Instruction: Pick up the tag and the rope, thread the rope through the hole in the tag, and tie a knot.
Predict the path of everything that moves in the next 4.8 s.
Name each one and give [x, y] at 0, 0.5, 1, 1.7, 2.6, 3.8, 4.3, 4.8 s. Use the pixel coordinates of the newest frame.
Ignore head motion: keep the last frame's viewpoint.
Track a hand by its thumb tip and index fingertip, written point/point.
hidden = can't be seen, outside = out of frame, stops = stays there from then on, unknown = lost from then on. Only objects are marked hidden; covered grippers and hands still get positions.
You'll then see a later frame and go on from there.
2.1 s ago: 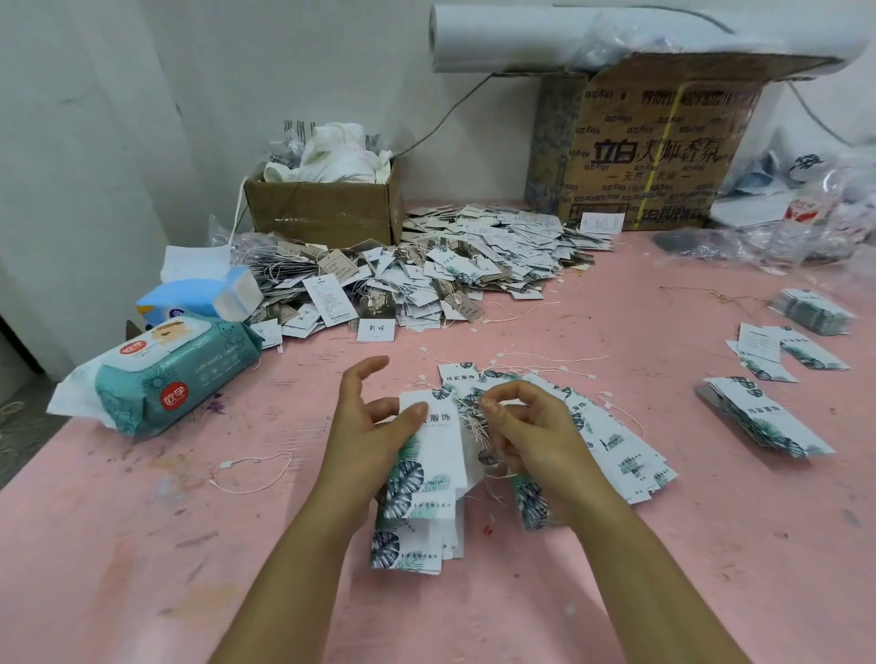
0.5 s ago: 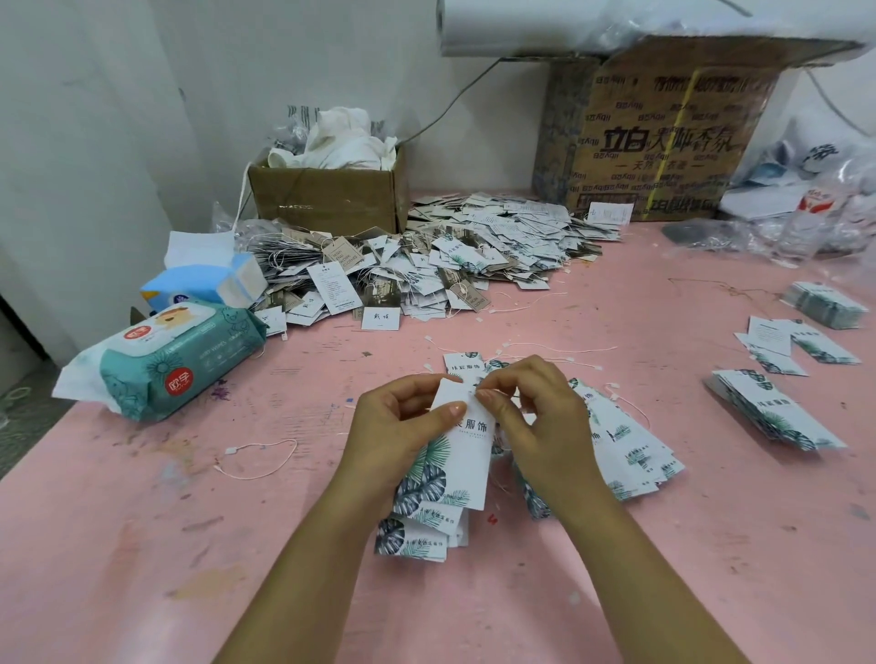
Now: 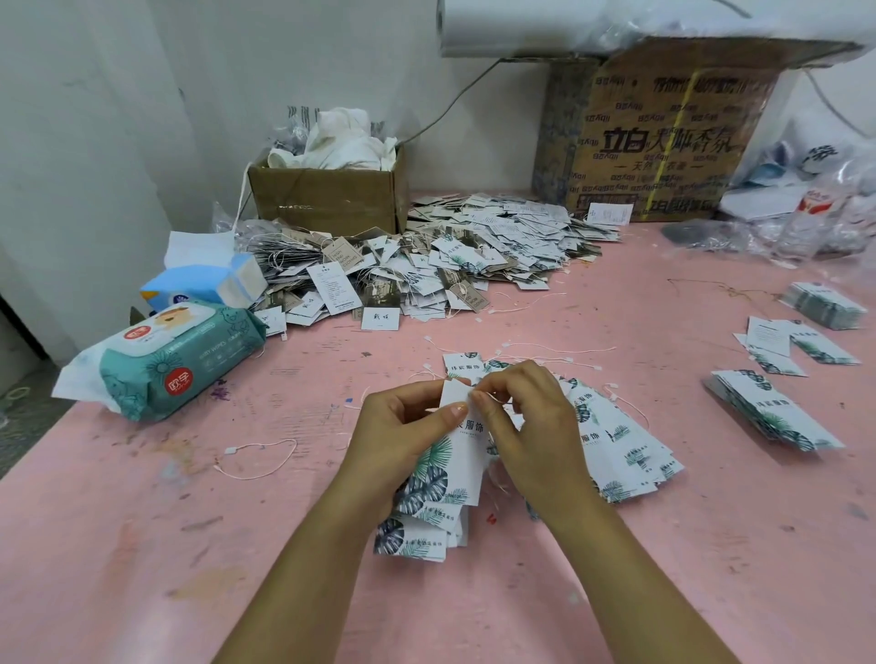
white leaf-print tag pair: [450, 446] [460, 444] [472, 456] [476, 458] [470, 455] [466, 458] [473, 469] [478, 474]
thin white string: [472, 390] [472, 385] [476, 384] [459, 394] [423, 387] [438, 397] [461, 398] [468, 398]
left hand: [470, 410]/[479, 386] [475, 414]/[485, 385] [465, 410]/[475, 383] [464, 414]/[468, 397] [407, 375]/[407, 372] [387, 374]/[393, 364] [423, 385]/[425, 374] [451, 389]/[454, 395]
right hand: [478, 392]/[477, 393] [480, 389]/[479, 394] [482, 388]/[478, 391] [462, 396]/[462, 397] [463, 411]/[471, 403] [517, 402]/[498, 399] [505, 390]/[509, 385] [486, 392]/[481, 375]

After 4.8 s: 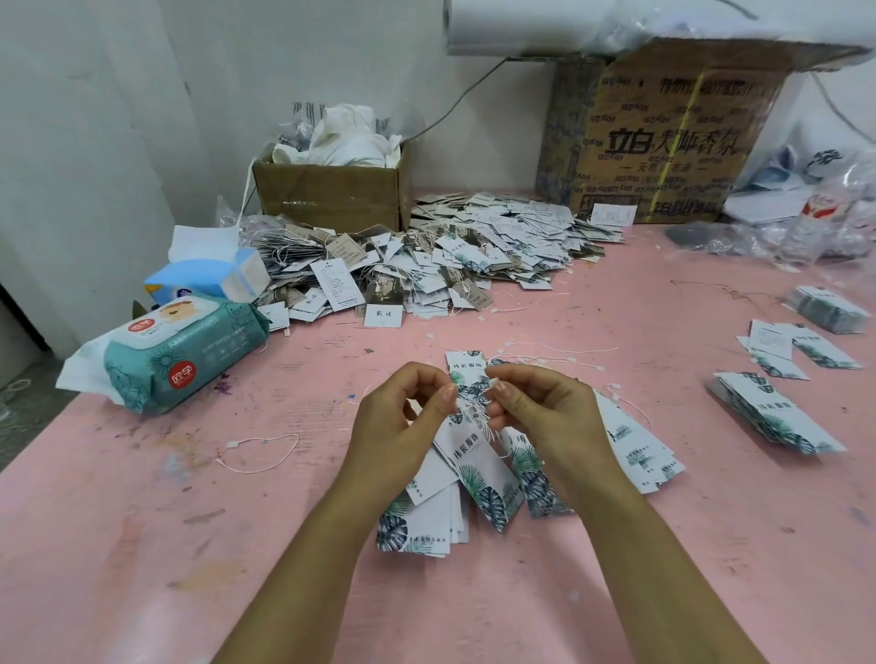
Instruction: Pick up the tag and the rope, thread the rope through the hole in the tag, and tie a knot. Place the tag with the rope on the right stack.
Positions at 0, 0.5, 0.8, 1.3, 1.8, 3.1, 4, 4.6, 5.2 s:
white leaf-print tag pair: [480, 471] [483, 474] [482, 474] [481, 480] [481, 482] [463, 433] [501, 369] stops
white leaf-print tag: [430, 476] [430, 476] [430, 476] [430, 476] [430, 476] [430, 476] [430, 476] [448, 453] [434, 464]
thin white string: [471, 396] [466, 402] [466, 403] [464, 417] [465, 412] hidden hidden hidden hidden
left hand: [454, 387]/[457, 392] [463, 399]/[467, 404] [463, 405]/[467, 409] [468, 416]/[463, 411] [474, 405]/[455, 404] [436, 387]/[425, 369] [431, 412]/[441, 400] [436, 413]/[432, 410] [416, 385]/[424, 388]
right hand: [489, 390]/[484, 373] [469, 403]/[466, 395] [470, 404]/[465, 398] [467, 414]/[463, 409] [468, 406]/[465, 408] [474, 416]/[462, 423] [528, 378]/[529, 362] [473, 417]/[473, 398] [444, 438]/[447, 404]

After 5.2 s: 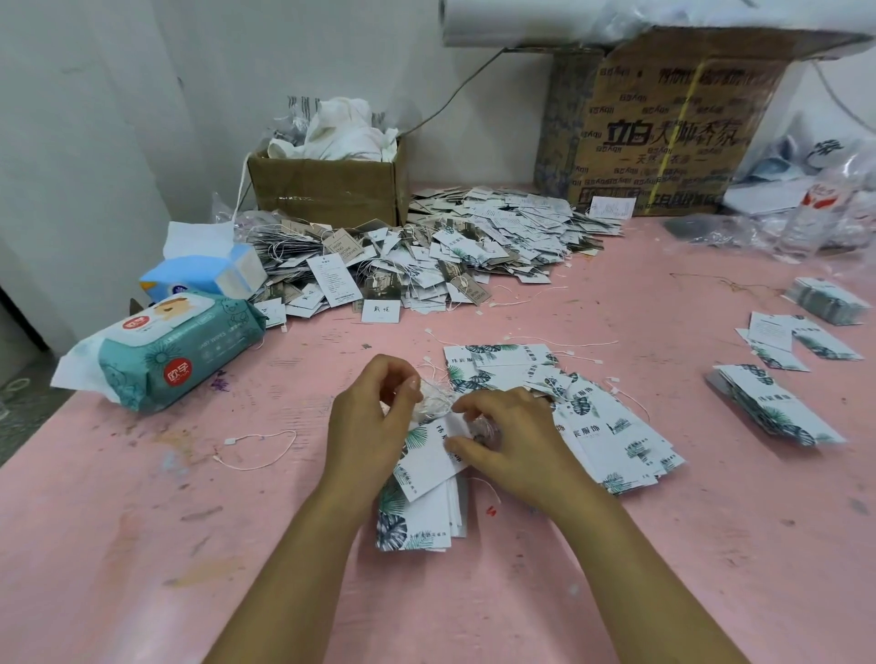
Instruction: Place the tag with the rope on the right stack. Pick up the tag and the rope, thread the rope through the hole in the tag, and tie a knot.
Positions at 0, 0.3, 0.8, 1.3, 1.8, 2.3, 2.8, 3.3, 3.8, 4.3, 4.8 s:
white leaf-print tag: [431, 459] [433, 474] [443, 470] [443, 470] [443, 470] [443, 470] [444, 466] [437, 445] [426, 438] [439, 446] [452, 443]
white leaf-print tag: [537, 469] [537, 469] [537, 469] [537, 469] [537, 469] [537, 469] [544, 459] [555, 450] [467, 420] [457, 425] [457, 430]
thin white string: [430, 390] [426, 382] [459, 402] [472, 400] [479, 404] [511, 404] [512, 434] [516, 450] [514, 465] [519, 469] [508, 440]
left hand: [414, 380]/[421, 383] [408, 372]/[413, 375] [458, 402]/[468, 398] [438, 386]/[457, 375] [465, 413]/[481, 394] [447, 437]/[466, 422] [461, 439]/[449, 386] [447, 418]/[446, 377] [443, 394]/[432, 349] [439, 380]/[454, 362] [452, 389]/[453, 374]
right hand: [441, 433]/[445, 398] [426, 453]/[421, 429] [456, 407]/[448, 406] [517, 415]/[475, 365] [481, 388]/[469, 391] [547, 355]/[540, 346] [527, 421]/[559, 413] [534, 400]/[550, 397] [500, 374]/[503, 389] [484, 377]/[484, 396] [513, 366]/[508, 333]

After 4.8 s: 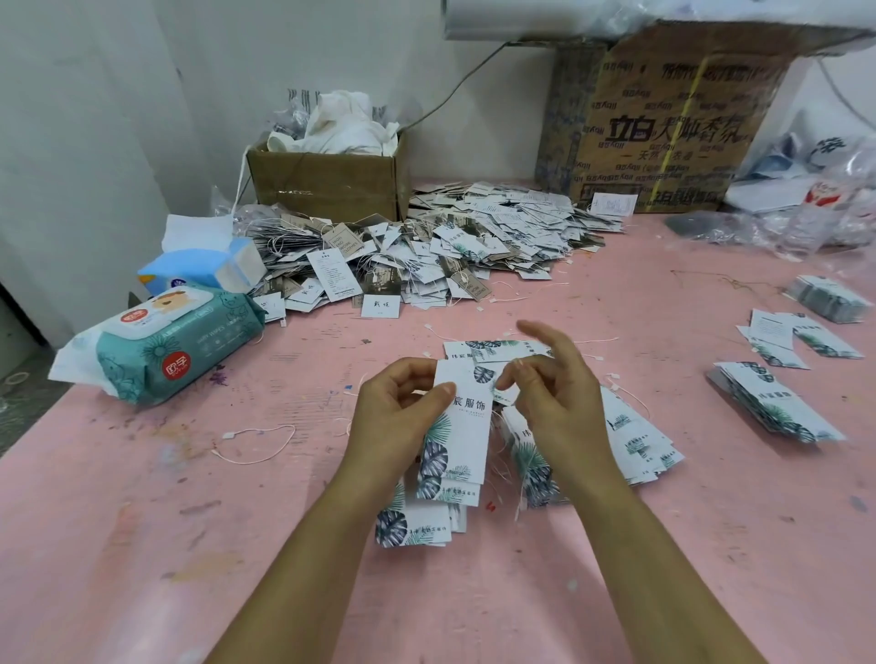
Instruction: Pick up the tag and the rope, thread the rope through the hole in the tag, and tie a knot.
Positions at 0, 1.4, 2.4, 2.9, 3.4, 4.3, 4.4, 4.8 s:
white leaf-print tag: [452, 438] [459, 442] [465, 437] [466, 440] [478, 450] [457, 425] [453, 418] [448, 422]
white leaf-print tag: [457, 424] [465, 433] [474, 430] [472, 433] [485, 446] [464, 422] [460, 417] [453, 421]
thin white string: [508, 435] [497, 439] [491, 412] [488, 406] [465, 381] [428, 375] [419, 370] [432, 376]
left hand: [452, 384]/[453, 369] [467, 389]/[477, 369] [456, 378]/[462, 364] [466, 388]/[477, 371] [463, 391]/[464, 382] [410, 357]/[410, 360] [397, 352]/[396, 354] [388, 354]/[384, 354]
right hand: [514, 362]/[509, 328] [485, 376]/[481, 376] [488, 376]/[484, 376] [488, 372]/[483, 372] [473, 381]/[466, 374] [485, 378]/[468, 354] [495, 371]/[480, 358] [534, 361]/[516, 357]

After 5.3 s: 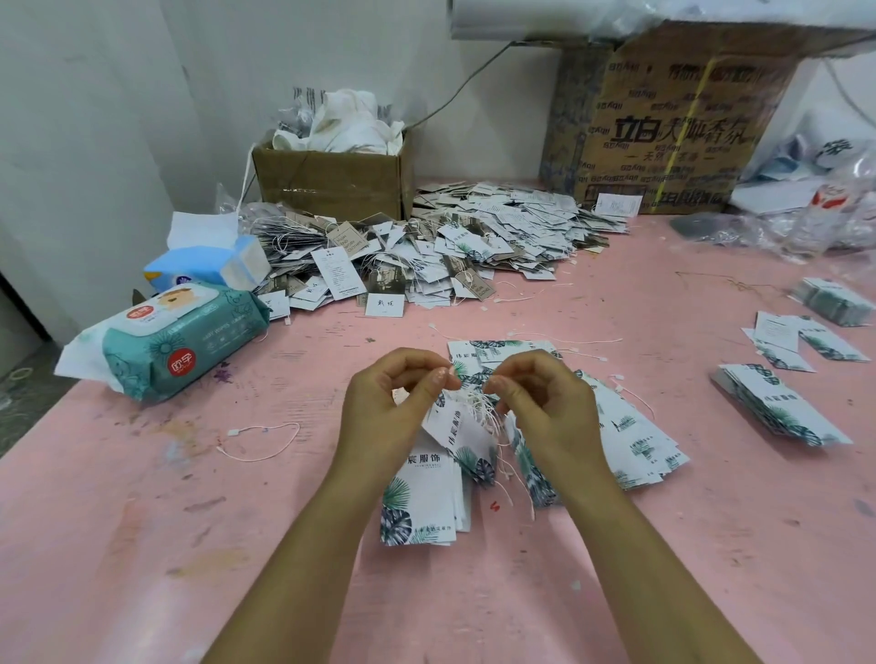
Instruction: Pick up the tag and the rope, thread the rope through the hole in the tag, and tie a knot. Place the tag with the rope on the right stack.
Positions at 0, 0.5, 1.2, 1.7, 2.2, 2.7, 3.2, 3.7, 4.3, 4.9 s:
white leaf-print tag: [458, 434] [479, 441] [484, 441] [483, 443] [485, 446] [483, 445] [481, 437] [483, 427] [462, 418] [503, 361]
white leaf-print tag: [464, 433] [485, 439] [491, 440] [490, 442] [492, 446] [489, 445] [487, 436] [455, 417] [448, 410] [497, 365]
thin white string: [468, 389] [468, 392] [476, 396] [474, 397] [472, 401] [479, 392] [498, 372] hidden hidden hidden
left hand: [449, 374]/[451, 364] [472, 380]/[472, 392] [471, 389]/[479, 394] [469, 393]/[477, 393] [473, 402]/[474, 395] [481, 387]/[451, 378] [453, 406]/[461, 368] [422, 362]/[426, 341] [417, 354]/[409, 348] [437, 398]/[436, 386]
right hand: [486, 380]/[492, 376] [468, 387]/[468, 383] [473, 384]/[473, 378] [469, 386]/[469, 380] [470, 392]/[473, 397] [481, 377]/[481, 387] [511, 360]/[516, 357] [477, 397]/[474, 386] [467, 421]/[462, 402] [516, 374]/[528, 355]

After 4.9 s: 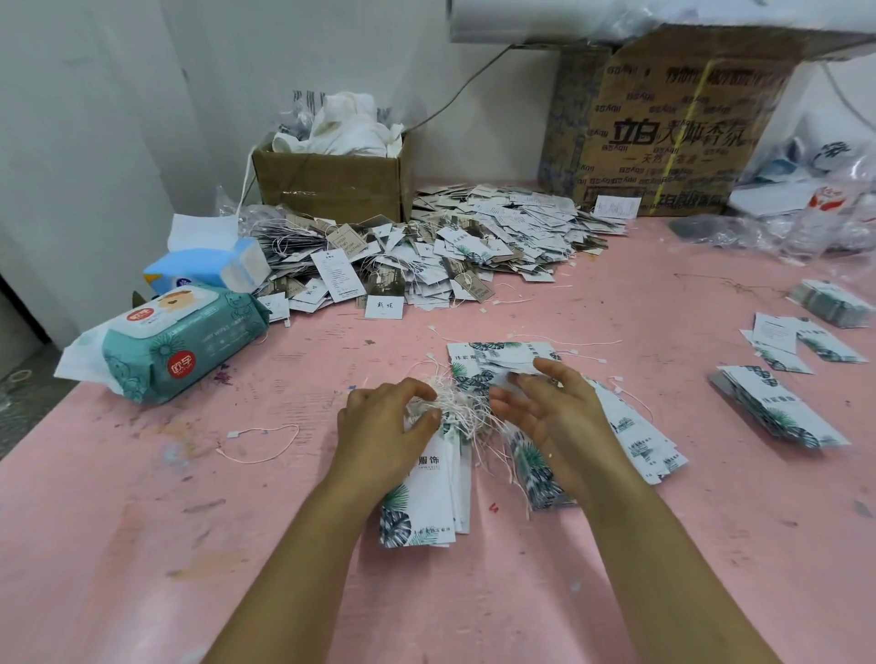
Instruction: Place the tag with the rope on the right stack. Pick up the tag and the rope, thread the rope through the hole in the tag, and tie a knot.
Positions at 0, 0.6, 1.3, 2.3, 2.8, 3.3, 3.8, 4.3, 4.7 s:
thin white string: hidden hidden [453, 409] [457, 401] [414, 419] [415, 420] [469, 396] [471, 419] [506, 384]
left hand: [436, 400]/[435, 388] [442, 424]/[434, 403] [446, 395]/[449, 395] [436, 388]/[436, 397] [409, 371]/[416, 378] [415, 385]/[412, 356] [458, 403]/[467, 399] [475, 418]/[491, 377] [460, 391]/[457, 407]
right hand: [515, 376]/[527, 357] [504, 398]/[490, 387] [467, 407]/[459, 387] [495, 380]/[496, 382] [456, 427]/[444, 394] [451, 422]/[439, 416] [486, 385]/[475, 382] [454, 401]/[455, 391] [533, 360]/[530, 359]

